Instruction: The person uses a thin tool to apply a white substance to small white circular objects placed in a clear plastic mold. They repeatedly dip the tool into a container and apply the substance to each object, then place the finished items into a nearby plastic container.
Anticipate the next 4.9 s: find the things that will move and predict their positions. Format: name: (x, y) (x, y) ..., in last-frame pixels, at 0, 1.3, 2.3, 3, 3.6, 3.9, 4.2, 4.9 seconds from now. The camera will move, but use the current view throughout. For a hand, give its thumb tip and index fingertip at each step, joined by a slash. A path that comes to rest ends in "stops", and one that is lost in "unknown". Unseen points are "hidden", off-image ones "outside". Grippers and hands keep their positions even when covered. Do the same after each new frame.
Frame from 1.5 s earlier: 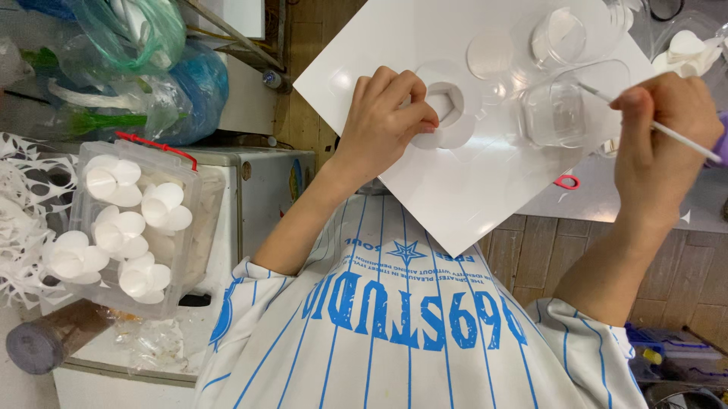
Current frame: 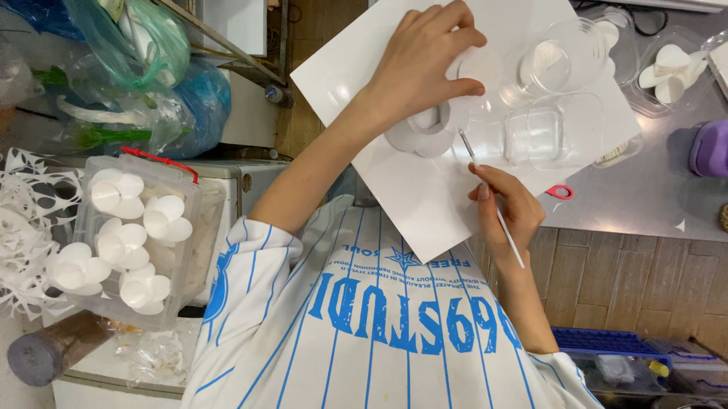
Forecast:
thin white brush: (491, 198) (487, 165) (471, 149) (476, 141) (525, 161) (626, 164) (623, 156) (491, 203)
ring mold with white petal flower: (422, 120) (429, 119) stops
round white petal disc: (482, 70) (426, 153) (409, 145) (415, 144) hidden hidden hidden hidden
left hand: (477, 94)/(476, 51) (413, 145)/(406, 133) (408, 129)/(391, 137) (419, 136)/(410, 136) (427, 147)/(418, 139) (433, 150)/(423, 135) (447, 152)/(432, 150) (445, 166)/(441, 97)
right hand: (484, 183)/(479, 169) (453, 163)/(455, 160) (432, 142)/(456, 155) (430, 149)/(446, 157) (490, 184)/(493, 152) (646, 142)/(604, 158) (610, 125)/(590, 145) (484, 192)/(485, 186)

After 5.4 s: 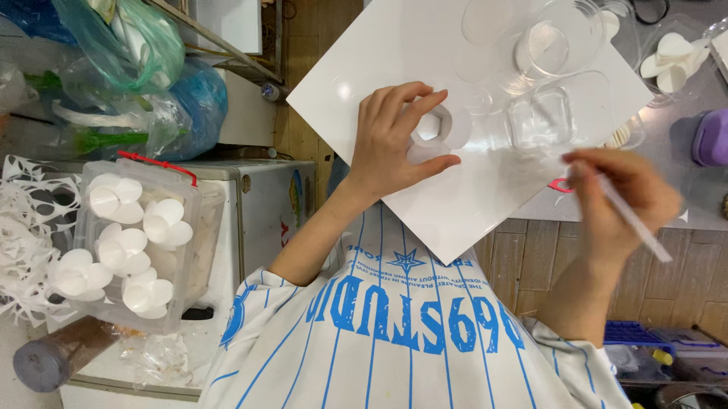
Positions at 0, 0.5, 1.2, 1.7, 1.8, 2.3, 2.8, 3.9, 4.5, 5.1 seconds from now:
thin white brush: (609, 195) (631, 135) (508, 200) (499, 214) (497, 221) (509, 201) (517, 199) (482, 132) (474, 124) (467, 147)
ring mold with white petal flower: (431, 125) (425, 133) (427, 134) (436, 138) (438, 138) (425, 139) (425, 139) (415, 133) (417, 129) (421, 136)
round white petal disc: (485, 22) (485, 22) (485, 22) (485, 22) (485, 22) hidden hidden (416, 160) (413, 154) (408, 163)
left hand: (453, 164)/(442, 95) (448, 178)/(434, 85) (452, 175)/(441, 90) (464, 170)/(443, 105) (466, 169)/(444, 105) (443, 116)/(471, 63) (489, 43)/outside (424, 159)/(402, 153) (422, 153)/(397, 149) (423, 168)/(412, 161)
right hand: (579, 159)/(586, 155) (587, 119)/(594, 123) (488, 184)/(486, 176) (484, 202)/(481, 188) (483, 204)/(479, 196) (503, 204)/(493, 182) (517, 202)/(495, 179) (440, 139)/(468, 142) (437, 133)/(459, 143) (441, 169)/(455, 177)

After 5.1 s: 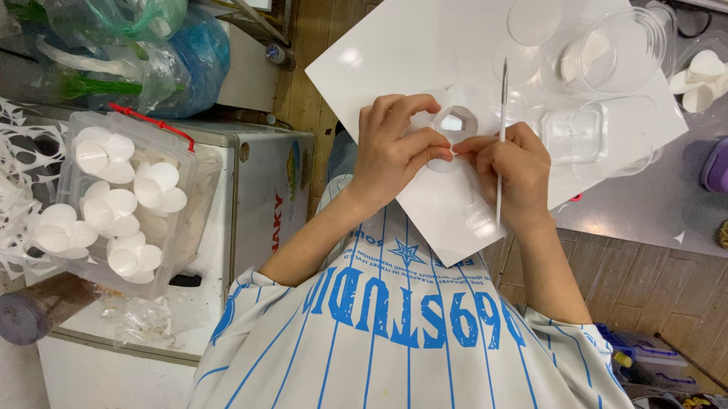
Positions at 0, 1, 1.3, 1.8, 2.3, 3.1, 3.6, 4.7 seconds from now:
thin white brush: (502, 142) (676, 162) (631, 237) (519, 209) (518, 212) (545, 206) (597, 165) (525, 140)
ring mold with white petal flower: (456, 123) (461, 123) (456, 116) (449, 123) (457, 131) (469, 151) (469, 151) (457, 138)
round white petal disc: (533, 20) (533, 20) (533, 20) (533, 20) (533, 20) (517, 95) (507, 140) (458, 157)
left hand: (452, 157)/(441, 149) (455, 153)/(443, 146) (455, 151)/(445, 140) (438, 149)/(437, 130) (445, 157)/(449, 136) (525, 46)/outside (509, 140)/(506, 117) (459, 167)/(471, 95)
right hand: (468, 161)/(484, 172) (676, 124)/(627, 148) (638, 220)/(592, 175) (510, 191)/(500, 176) (509, 198)/(498, 184) (562, 214)/(531, 179) (524, 184)/(557, 179) (475, 143)/(509, 156)

